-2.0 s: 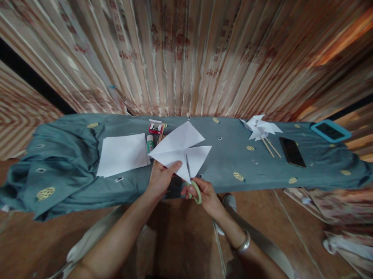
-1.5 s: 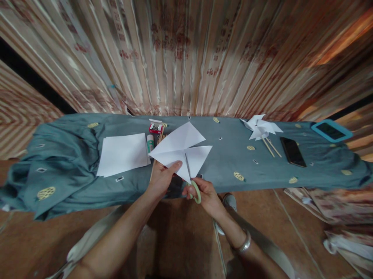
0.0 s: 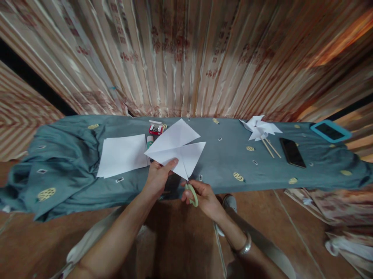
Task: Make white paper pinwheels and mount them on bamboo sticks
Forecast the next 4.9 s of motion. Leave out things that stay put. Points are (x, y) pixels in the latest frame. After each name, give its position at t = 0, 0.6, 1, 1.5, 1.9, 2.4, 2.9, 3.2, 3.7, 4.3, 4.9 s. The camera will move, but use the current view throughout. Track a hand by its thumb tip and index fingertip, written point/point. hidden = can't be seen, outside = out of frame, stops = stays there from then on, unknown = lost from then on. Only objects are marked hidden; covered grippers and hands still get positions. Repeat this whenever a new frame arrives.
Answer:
white paper square with diagonal cuts: (178, 147) (171, 144) (181, 148) (179, 149) (184, 162) (165, 139) (169, 142) (171, 144) stops
green-handled scissors: (188, 183) (203, 174) (199, 166) (195, 171) (205, 179) (199, 185) (187, 190) (187, 187) stops
left hand: (180, 159)/(175, 156) (175, 155)/(171, 151) (183, 159)/(176, 151) (179, 159)/(175, 152) (180, 166)/(175, 164) (171, 151)/(166, 149) (173, 155)/(169, 152) (175, 157)/(172, 153) stops
right hand: (183, 191)/(181, 189) (192, 181)/(194, 172) (190, 172)/(194, 163) (188, 177)/(189, 169) (206, 182)/(202, 173) (192, 191)/(192, 182) (181, 199)/(178, 191) (181, 195)/(178, 190) (182, 193)/(176, 189) (181, 195)/(177, 191) (179, 196)/(178, 193)

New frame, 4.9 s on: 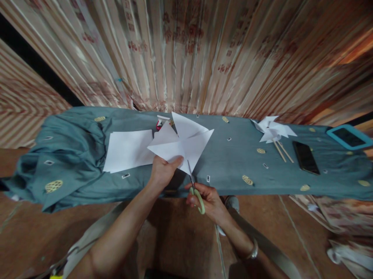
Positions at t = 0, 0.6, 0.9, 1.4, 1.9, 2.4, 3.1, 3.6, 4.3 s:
white paper square with diagonal cuts: (181, 142) (181, 141) (183, 143) (185, 144) (188, 148) (190, 149) stops
left hand: (184, 157)/(180, 152) (184, 157)/(180, 151) (186, 160)/(182, 156) (186, 161)/(182, 157) (188, 165)/(185, 157) (189, 166)/(186, 160) (191, 167)/(187, 159) (189, 169)/(187, 162) (190, 168)/(187, 162)
right hand: (188, 197)/(185, 193) (185, 199)/(185, 194) (187, 196)/(185, 191) (186, 196)/(186, 191) (187, 195)/(187, 191) (188, 194)/(189, 193) (188, 191)/(190, 174) stops

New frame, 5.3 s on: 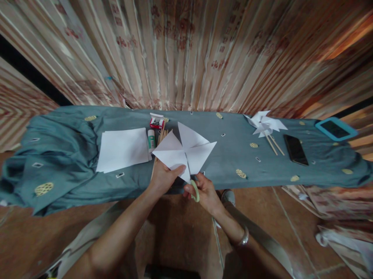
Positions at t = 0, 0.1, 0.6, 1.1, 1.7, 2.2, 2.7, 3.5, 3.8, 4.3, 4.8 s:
white paper square with diagonal cuts: (184, 150) (184, 149) (167, 138) (176, 147) (181, 153) (186, 167) (173, 149) (175, 152) stops
green-handled scissors: (191, 179) (191, 179) (188, 186) (206, 172) (208, 165) (214, 177) (201, 183) (195, 191) stops
left hand: (184, 166)/(181, 161) (184, 166)/(181, 160) (173, 151)/(168, 147) (182, 157)/(177, 151) (170, 148)/(174, 145) (185, 171)/(182, 172) (181, 161)/(177, 154) (189, 169)/(182, 163) stops
right hand: (182, 187)/(185, 174) (182, 187)/(184, 174) (182, 198)/(181, 195) (193, 180)/(195, 172) (196, 176)/(198, 165) (206, 185)/(204, 175) (199, 189)/(192, 185) (196, 198)/(185, 194) (195, 199)/(184, 195) (193, 200)/(183, 196) (189, 200)/(183, 196)

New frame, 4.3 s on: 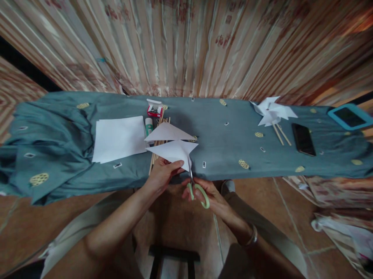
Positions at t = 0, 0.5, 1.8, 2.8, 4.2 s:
white paper square with diagonal cuts: (173, 143) (172, 142) (176, 143) (178, 144) (184, 147)
left hand: (187, 162)/(181, 154) (186, 161)/(180, 154) (188, 163)/(181, 155) (190, 166)/(184, 162) (190, 164)/(185, 165)
right hand: (193, 190)/(183, 187) (189, 191)/(183, 187) (186, 190)/(182, 186) (185, 187)/(184, 186) (188, 183)/(184, 185)

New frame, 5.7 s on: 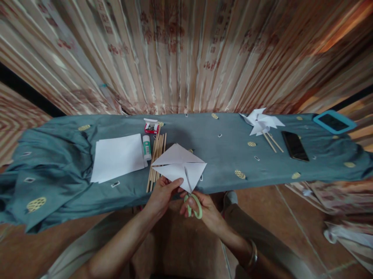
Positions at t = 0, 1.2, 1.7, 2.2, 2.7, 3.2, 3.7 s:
white paper square with diagonal cuts: (180, 164) (184, 162) (183, 164) (186, 163) stops
green-handled scissors: (191, 193) (200, 188) stops
right hand: (187, 198)/(180, 200) (202, 190)/(193, 199) (200, 188)/(191, 198) (201, 187)/(192, 199) (198, 189)/(193, 200) (196, 190)/(192, 201) (195, 191)/(190, 200)

